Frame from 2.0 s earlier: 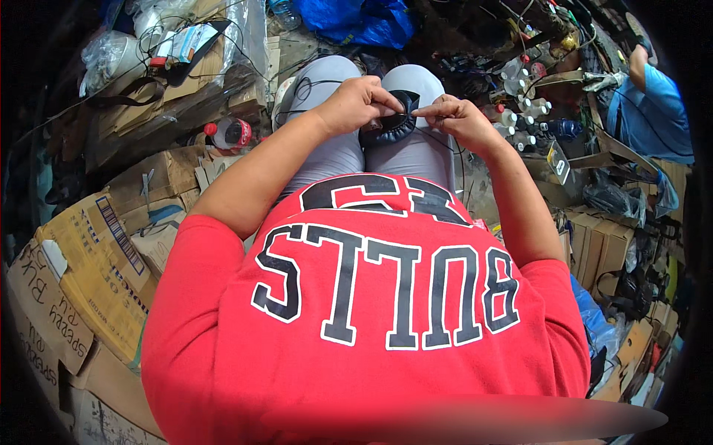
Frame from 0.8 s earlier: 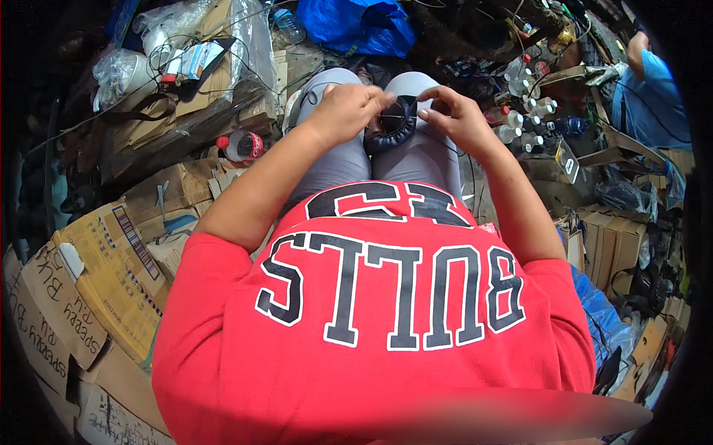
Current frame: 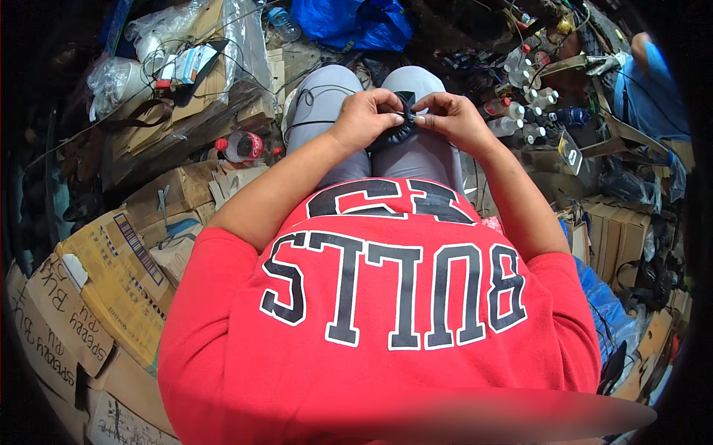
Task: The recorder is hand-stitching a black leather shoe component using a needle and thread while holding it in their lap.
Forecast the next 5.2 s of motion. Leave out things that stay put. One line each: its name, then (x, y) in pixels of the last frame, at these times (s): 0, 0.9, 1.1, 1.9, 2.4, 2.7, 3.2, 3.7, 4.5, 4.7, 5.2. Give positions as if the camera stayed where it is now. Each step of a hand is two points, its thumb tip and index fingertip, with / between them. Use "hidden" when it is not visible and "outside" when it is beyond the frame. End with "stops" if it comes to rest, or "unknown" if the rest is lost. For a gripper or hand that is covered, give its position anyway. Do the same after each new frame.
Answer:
black thread: (435, 133) (440, 108) (421, 111) (432, 128) (425, 115) (428, 117) (430, 122) (433, 123) (429, 133) (426, 142) (426, 119)
left hand: (400, 120)/(400, 113) (392, 107)/(396, 105) (387, 112)/(389, 112) (399, 131)/(400, 142) (117, 113)/(112, 108) (369, 121)/(370, 115) (269, 96)/(263, 84) (401, 111)/(399, 104) (405, 121)/(415, 114) (404, 122)/(415, 116) (340, 132)/(336, 124)
right hand: (417, 119)/(413, 113) (463, 83)/(467, 80) (439, 105)/(443, 100) (421, 70)/(406, 84) (577, 181)/(581, 171) (440, 135)/(437, 135) (496, 118)/(490, 109) (426, 106)/(421, 100) (434, 127)/(425, 123) (430, 118)/(424, 118) (425, 130)/(429, 118)

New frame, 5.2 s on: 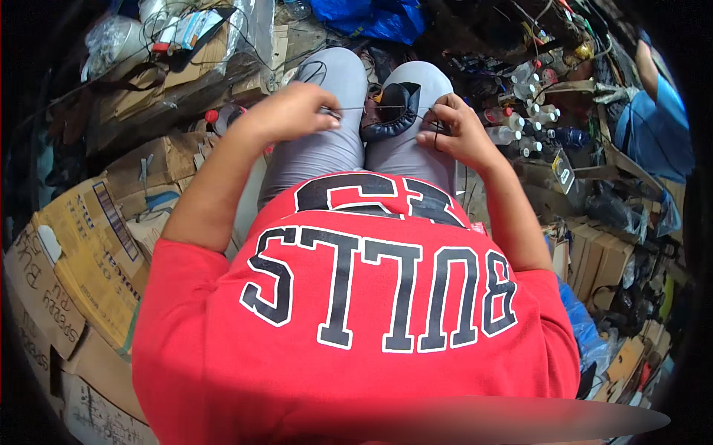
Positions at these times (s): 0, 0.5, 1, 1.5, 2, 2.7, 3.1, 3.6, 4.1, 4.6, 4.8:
black thread: (429, 118) (441, 118) (444, 136) (444, 136) (440, 148) (432, 131) (432, 130) (434, 132) (433, 131) (427, 130) (433, 133)
steel sewing needle: hidden hidden hidden hidden (430, 132) (424, 116) (426, 117) (423, 113) (403, 109) stops
left hand: (339, 118)/(336, 109) (355, 35)/(340, 68) (383, 138)/(388, 118) (386, 120)/(391, 105) (423, 113)/(416, 106) (405, 109)/(419, 107) (405, 109)/(420, 108) (414, 108)/(422, 106) (399, 97)/(416, 85) (366, 110)/(380, 102) (379, 111)/(395, 103)
right hand: (426, 129)/(432, 117) (489, 90)/(482, 117) (426, 90)/(423, 75) (425, 92)/(431, 101) (435, 133)/(453, 150) (447, 131)/(440, 121) (443, 131)/(435, 121) (437, 127)/(428, 117) (426, 125)/(424, 116) (433, 136)/(421, 120) (435, 127)/(422, 116)

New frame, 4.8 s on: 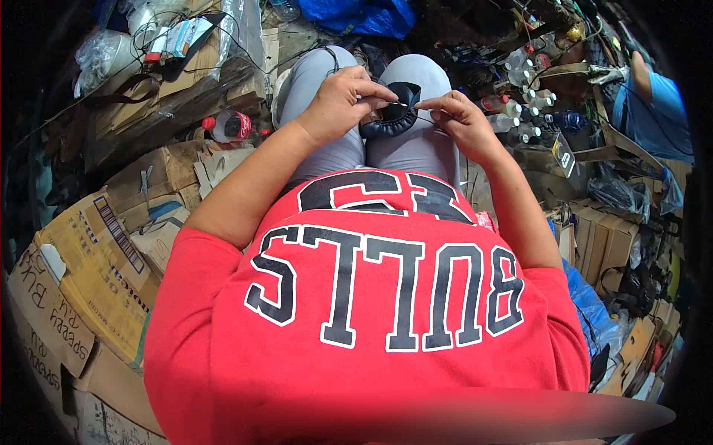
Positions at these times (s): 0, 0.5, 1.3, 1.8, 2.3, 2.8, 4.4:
black thread: (431, 123) (434, 123) (435, 124) (434, 123) (435, 125) (436, 118) (421, 100)
steel sewing needle: (392, 102) (395, 103) hidden hidden (419, 105) hidden hidden
left hand: (376, 106)/(391, 96) (367, 102)/(390, 98) (374, 104)/(392, 100) (392, 101)/(402, 99) (392, 105)/(396, 97) (386, 103)/(382, 101) (318, 53)/(322, 56)
right hand: (432, 117)/(419, 108) (436, 114)/(420, 107) (440, 116)/(421, 108) (431, 117)/(417, 106) (422, 116)/(414, 102) (429, 106)/(433, 107) (477, 45)/(464, 49)

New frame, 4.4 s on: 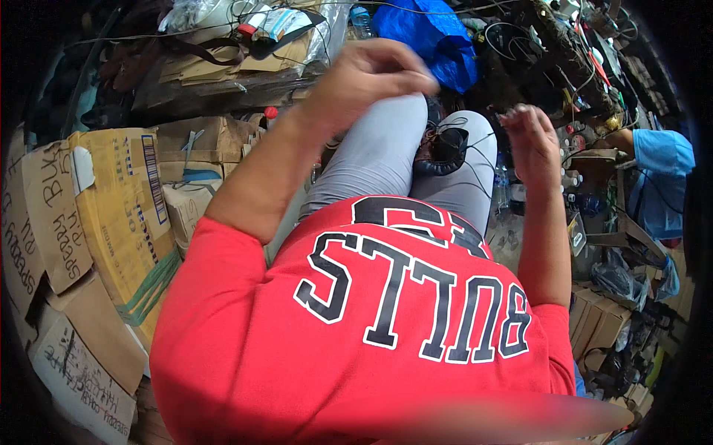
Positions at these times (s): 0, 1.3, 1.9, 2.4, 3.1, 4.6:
black thread: (477, 154) (472, 155) (476, 165) (476, 168) (474, 177) (475, 157)
left hand: (416, 89)/(416, 92) (406, 138)/(398, 138) (436, 132)/(445, 114) (460, 150)/(457, 147) (458, 155)/(462, 153) (420, 79)/(417, 101)
right hand: (531, 119)/(519, 120) (495, 171)/(498, 184) (496, 162)/(492, 154) (475, 158)/(471, 153) (472, 170)/(469, 160) (529, 141)/(519, 163)

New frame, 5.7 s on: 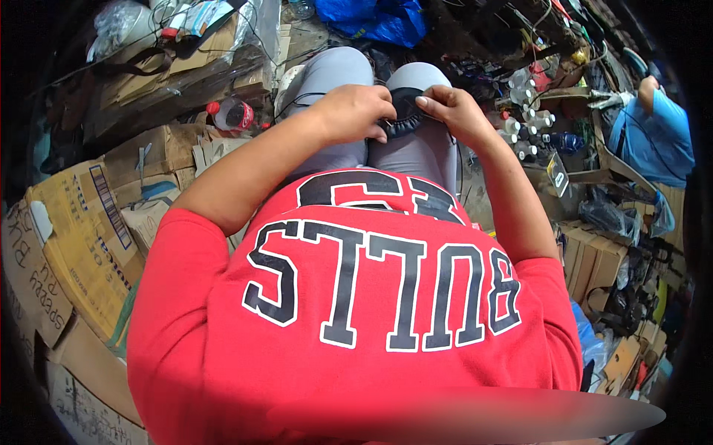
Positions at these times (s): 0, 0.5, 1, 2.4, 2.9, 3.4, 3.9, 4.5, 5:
black thread: (452, 145) (455, 157) (439, 132) (455, 161) (425, 129) (433, 134) (436, 136) (437, 137) (438, 113)
steel sewing needle: hidden (428, 126) (431, 105) (421, 110) (406, 102) (408, 105) (407, 109) hidden hidden
left hand: (384, 131)/(390, 116) (422, 108)/(418, 101) (412, 98)/(417, 98) (412, 105)/(419, 103) (373, 112)/(383, 108) (374, 101)/(394, 97) (373, 101)/(394, 99) (391, 106)/(401, 102) (384, 85)/(387, 76)
right hand: (418, 98)/(425, 108) (435, 124)/(444, 137) (454, 122)/(444, 110) (429, 120)/(425, 112) (429, 132)/(420, 115) (436, 121)/(423, 110) (447, 126)/(425, 111) (439, 123)/(423, 110) (469, 104)/(464, 106)

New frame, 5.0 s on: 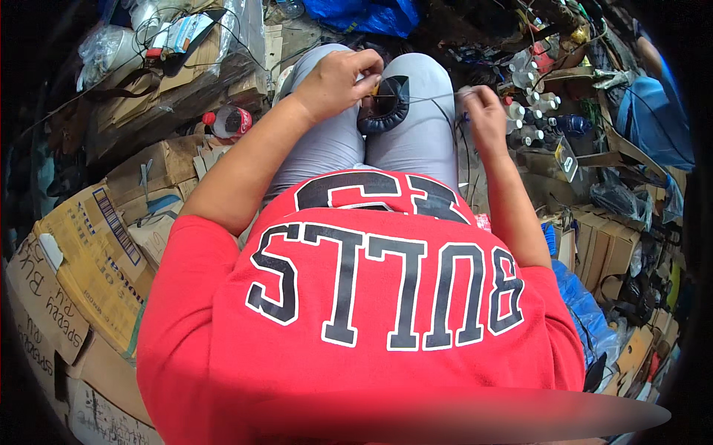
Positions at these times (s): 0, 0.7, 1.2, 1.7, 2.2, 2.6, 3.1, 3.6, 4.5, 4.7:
black leather shoe piece: (387, 106) (387, 106) (387, 106) (386, 108) (389, 108) (396, 111) (392, 106) (397, 107) (377, 129) (377, 129)
black thread: (436, 105) (433, 104) (428, 104) (456, 138) (458, 142) (461, 143) (423, 109) (432, 93) (304, 72) (416, 87)
left hand: (375, 81)/(377, 72) (313, 33)/(311, 66) (269, 86)/(276, 80) (371, 100)/(372, 92) (377, 101)/(387, 91) (398, 105)/(400, 98) (382, 97)/(383, 93) (390, 96)/(390, 94) (407, 99)/(408, 118) (323, 118)/(326, 114)
right hand: (466, 93)/(461, 95) (482, 84)/(480, 108) (499, 118)/(499, 98) (430, 109)/(415, 93) (420, 111)/(411, 96) (415, 104)/(415, 100) (425, 112)/(425, 108) (459, 78)/(462, 73) (423, 36)/(404, 51) (437, 111)/(433, 104)

